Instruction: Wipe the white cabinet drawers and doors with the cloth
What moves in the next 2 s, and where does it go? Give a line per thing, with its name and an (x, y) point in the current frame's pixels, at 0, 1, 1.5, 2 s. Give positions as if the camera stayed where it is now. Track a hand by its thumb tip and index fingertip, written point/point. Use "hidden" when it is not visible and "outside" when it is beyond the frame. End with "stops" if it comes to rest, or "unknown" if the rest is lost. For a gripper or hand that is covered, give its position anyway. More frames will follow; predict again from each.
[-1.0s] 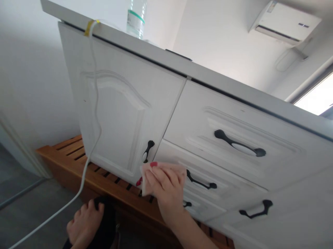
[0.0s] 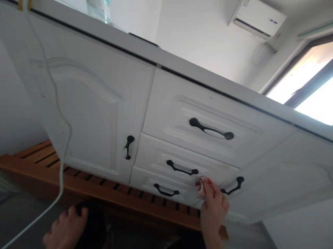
pink and white patterned cloth: (202, 187) (165, 177) (201, 191) (187, 242)
left hand: (84, 207)/(78, 215) (83, 208)/(75, 213) (119, 212)/(121, 198) (162, 205)/(170, 193)
right hand: (211, 197)/(206, 181) (164, 176)/(159, 170) (204, 197)/(201, 187) (189, 247)/(187, 232)

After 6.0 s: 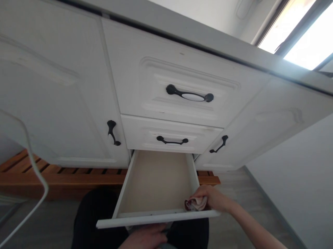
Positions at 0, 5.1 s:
left hand: outside/(169, 246) outside/(177, 245)

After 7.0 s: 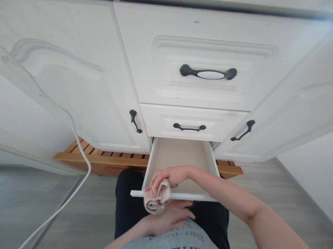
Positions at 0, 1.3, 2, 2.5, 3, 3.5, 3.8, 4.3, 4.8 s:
pink and white patterned cloth: (157, 196) (220, 184) (216, 149) (153, 145) (183, 149) (197, 156) (154, 143) (152, 151) (149, 150)
white drawer with black handle: (178, 196) (182, 149) stops
left hand: (188, 226)/(196, 220) (183, 163)/(192, 155) (141, 177)/(141, 169) (131, 179)/(125, 174) stops
right hand: (173, 192)/(166, 199) (221, 184)/(219, 180) (215, 149)/(214, 145) (152, 142)/(149, 141) (177, 148)/(174, 147) (203, 155)/(198, 150) (155, 144)/(148, 140) (150, 151)/(146, 150) (147, 152)/(144, 150)

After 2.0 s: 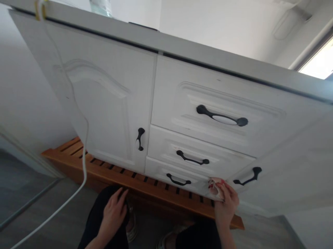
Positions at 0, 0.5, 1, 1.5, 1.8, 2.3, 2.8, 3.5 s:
pink and white patterned cloth: (216, 189) (150, 166) (180, 179) (194, 193) (151, 164) (146, 173) (144, 171) (165, 188)
left hand: (124, 202)/(128, 191) (112, 201)/(107, 193) (112, 201)/(107, 193) (113, 200)/(108, 192) (111, 201)/(107, 193) (112, 199)/(107, 192) (112, 199)/(107, 191) (115, 198)/(108, 192)
right hand: (215, 188)/(214, 183) (149, 163)/(147, 161) (173, 176)/(171, 175) (201, 193)/(196, 185) (152, 166)/(146, 160) (144, 173)/(141, 171) (141, 172)/(138, 170) (164, 187)/(160, 184)

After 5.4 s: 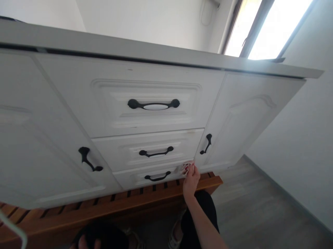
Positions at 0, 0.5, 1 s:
pink and white patterned cloth: (187, 168) (156, 189) (164, 209)
right hand: (188, 172)/(189, 163) (160, 198)/(158, 182) (166, 204)/(163, 199)

